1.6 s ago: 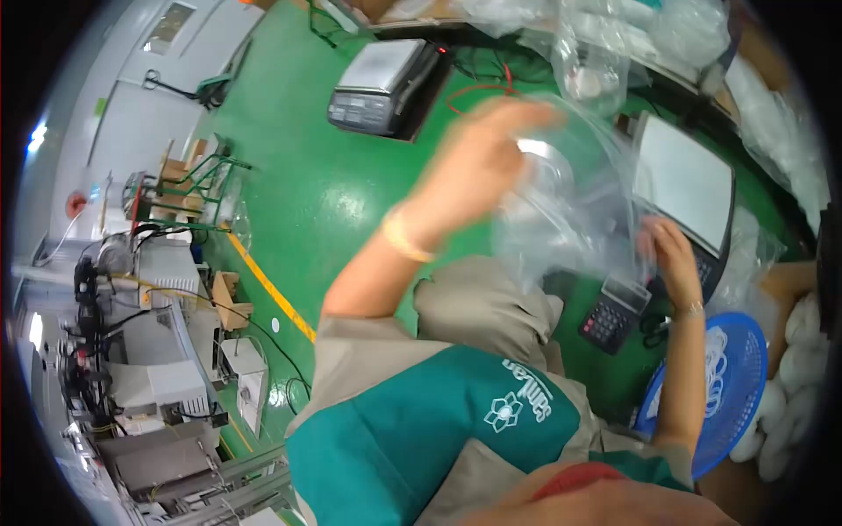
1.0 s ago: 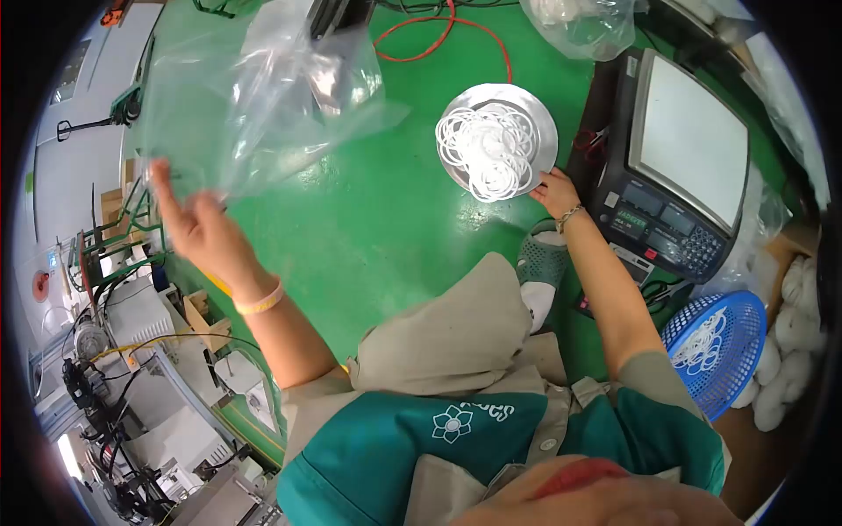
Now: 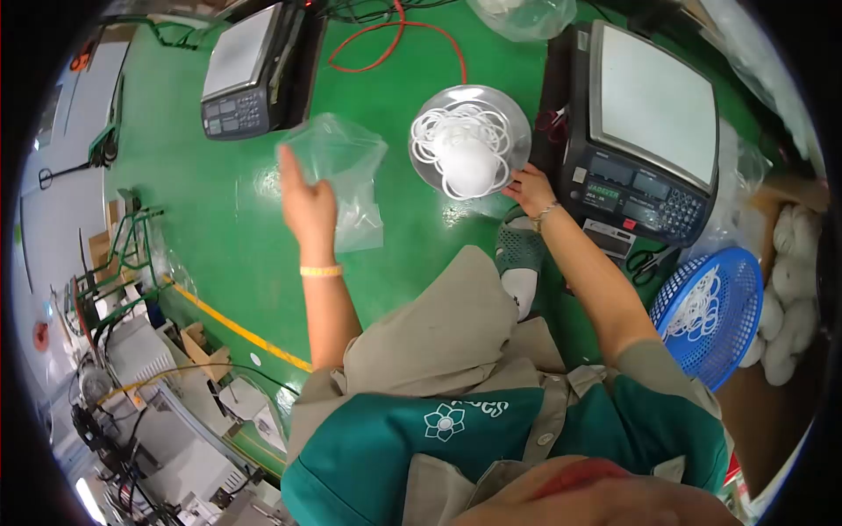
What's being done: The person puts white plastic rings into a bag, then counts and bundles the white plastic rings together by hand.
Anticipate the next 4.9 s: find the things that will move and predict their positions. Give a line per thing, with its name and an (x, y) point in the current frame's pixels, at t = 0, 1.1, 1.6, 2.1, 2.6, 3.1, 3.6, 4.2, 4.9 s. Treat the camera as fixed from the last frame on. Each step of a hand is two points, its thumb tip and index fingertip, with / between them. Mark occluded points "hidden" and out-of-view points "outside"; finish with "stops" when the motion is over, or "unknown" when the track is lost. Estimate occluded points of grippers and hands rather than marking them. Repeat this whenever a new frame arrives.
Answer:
clear plastic bag: (342, 178) (732, 380) (730, 402) (718, 392) (712, 388) (688, 380) (698, 403) (732, 401) (739, 365)
round metal plate of white rings: (470, 141) (522, 171) stops
handful of white plastic rings: hidden (670, 315) (659, 323) (660, 332) (657, 342) (700, 355) (744, 385) (715, 418) (734, 373)
handful of white plastic rings: hidden hidden hidden hidden (704, 334) (704, 334) (704, 334) (704, 334) (669, 325)
right hand: (511, 170)/(507, 164) (701, 285)/(716, 279) (653, 338)/(672, 308) (652, 350)/(668, 314) (645, 375)/(658, 333) (699, 368)/(707, 341) (739, 406)/(750, 375) (758, 360)/(750, 362) (656, 339)/(660, 300)

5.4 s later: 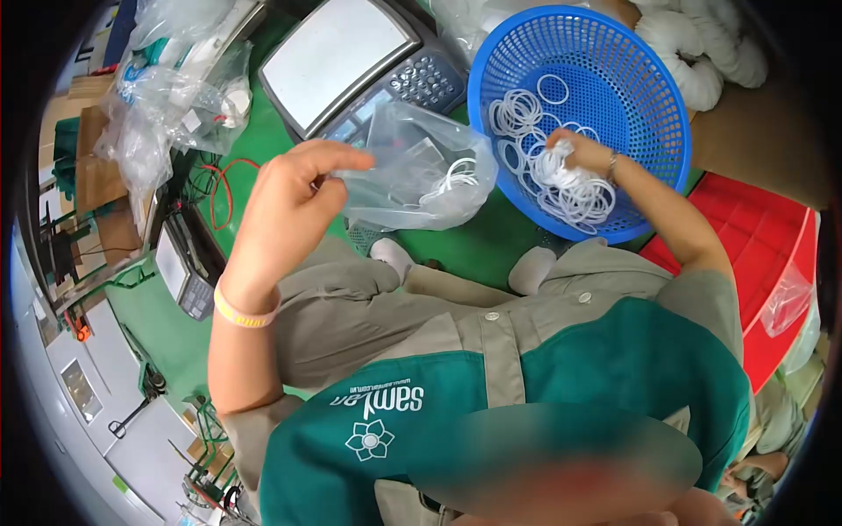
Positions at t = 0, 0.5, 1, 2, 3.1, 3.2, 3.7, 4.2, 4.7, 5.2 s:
clear plastic bag: (414, 168) (438, 173) (271, 89) (298, 76) (315, 78) (316, 76) (320, 79) (311, 83) (323, 86) (326, 117)
handful of white plastic rings: (454, 181) (449, 201) hidden hidden hidden hidden hidden hidden hidden hidden
handful of white plastic rings: (568, 181) (507, 124) hidden hidden hidden hidden hidden hidden hidden hidden
handful of white plastic rings: hidden hidden (559, 174) (559, 174) (559, 174) (559, 174) (552, 184) (562, 201) (580, 100) (332, 39)
left hand: (332, 186)/(361, 161) (403, 162)/(389, 87) unknown
right hand: (571, 169)/(548, 148) (513, 96)/(485, 46) outside (448, 141)/(450, 128) (514, 143)/(516, 130) (543, 139)/(548, 126) (551, 214)/(551, 184) (578, 227)/(557, 196) (593, 117)/(574, 83) (369, 47)/(374, 32)

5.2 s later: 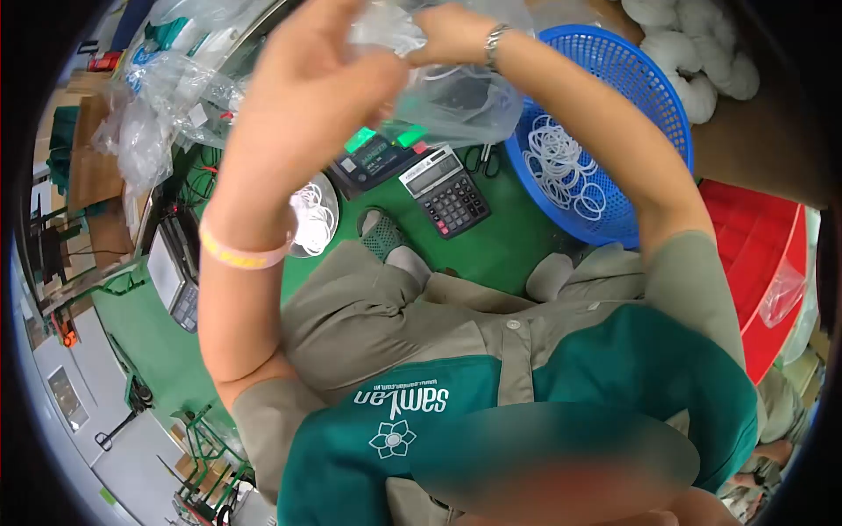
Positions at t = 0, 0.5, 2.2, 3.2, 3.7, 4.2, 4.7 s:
clear plastic bag: (447, 85) (359, 130) (602, 253) (446, 115) (441, 110) stops
handful of white plastic rings: (559, 160) (559, 160) (536, 139) hidden hidden hidden hidden
small bunch of white plastic rings: hidden hidden hidden hidden (544, 149) (552, 159) (561, 166)
left hand: (397, 70)/outside outside (561, 159)/(573, 43) (342, 72)/(362, 21) (328, 68)/(349, 17) (324, 71)/(343, 16) (327, 76)/(348, 20)
right hand: (422, 43)/(425, 29) (555, 116)/(561, 100) (539, 154)/(520, 107) (539, 192)/(533, 183) (550, 146)/(545, 139) (551, 142)/(555, 136) (563, 147)/(561, 142)

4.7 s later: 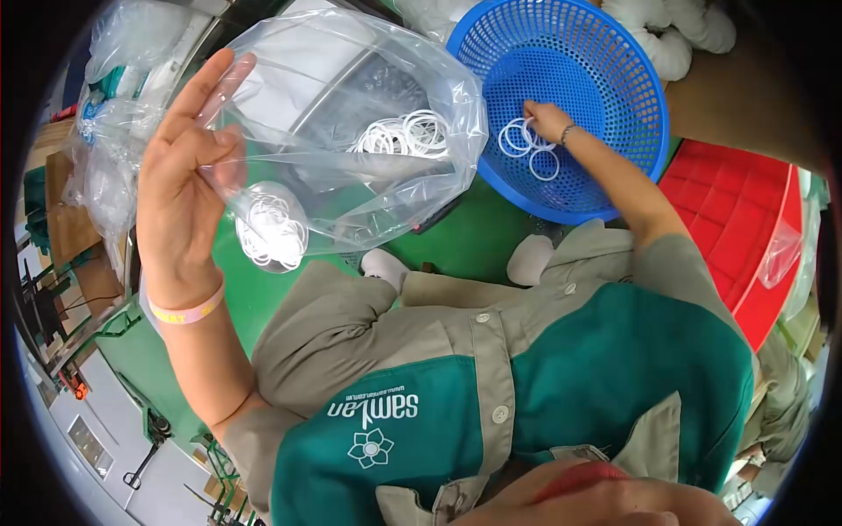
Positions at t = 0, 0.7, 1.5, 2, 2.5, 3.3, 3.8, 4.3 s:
clear plastic bag: (349, 134) (333, 139) (663, 153) (551, 150) (445, 107) stops
small bunch of white plastic rings: (529, 142) (555, 163) hidden hidden hidden hidden hidden hidden
stacked bundle of white plastic rings: hidden hidden hidden (282, 236) (282, 236) (271, 238) (255, 241) (246, 241)
left hand: (218, 135)/(237, 58) (150, 152)/(179, 36) unknown
right hand: (528, 122)/(526, 117) (557, 149)/(557, 144) (708, 105)/(685, 67) (511, 70)/(516, 68) (321, 218)/(320, 214) (345, 224)/(342, 219) (347, 220)/(344, 215) (332, 226)/(330, 220)

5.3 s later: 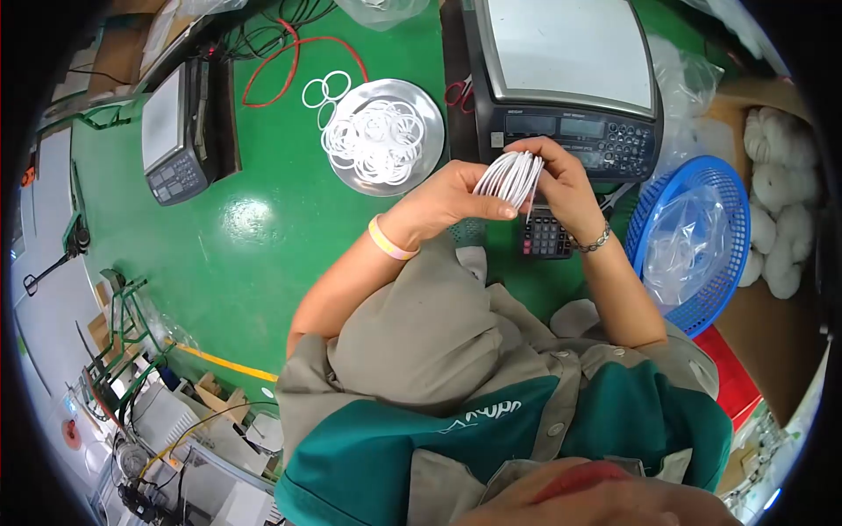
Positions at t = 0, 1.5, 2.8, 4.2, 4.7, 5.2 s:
stacked bundle of white plastic rings: (510, 180) (517, 188) (514, 179) (495, 154) stops
left hand: (516, 213)/(527, 195) (537, 230)/(548, 219) (513, 212)/(524, 203) (509, 181)/(520, 172) stops
right hand: (528, 167)/(511, 150) (516, 176)/(509, 143) (529, 173)/(511, 152) (559, 184)/(549, 154) (550, 181)/(548, 158) (556, 179)/(556, 174)

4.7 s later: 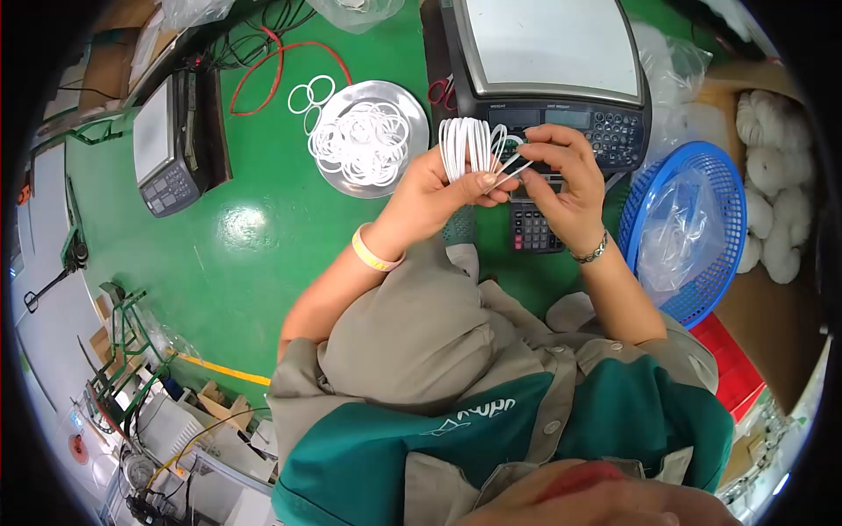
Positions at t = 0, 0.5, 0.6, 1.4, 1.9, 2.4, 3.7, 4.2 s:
right hand: (530, 173)/(527, 150) (536, 171)/(535, 166) (535, 174)/(527, 163) (533, 176)/(509, 143) (531, 177)/(516, 154) (532, 178)/(505, 147) (532, 179)/(509, 151) (530, 178)/(492, 141)

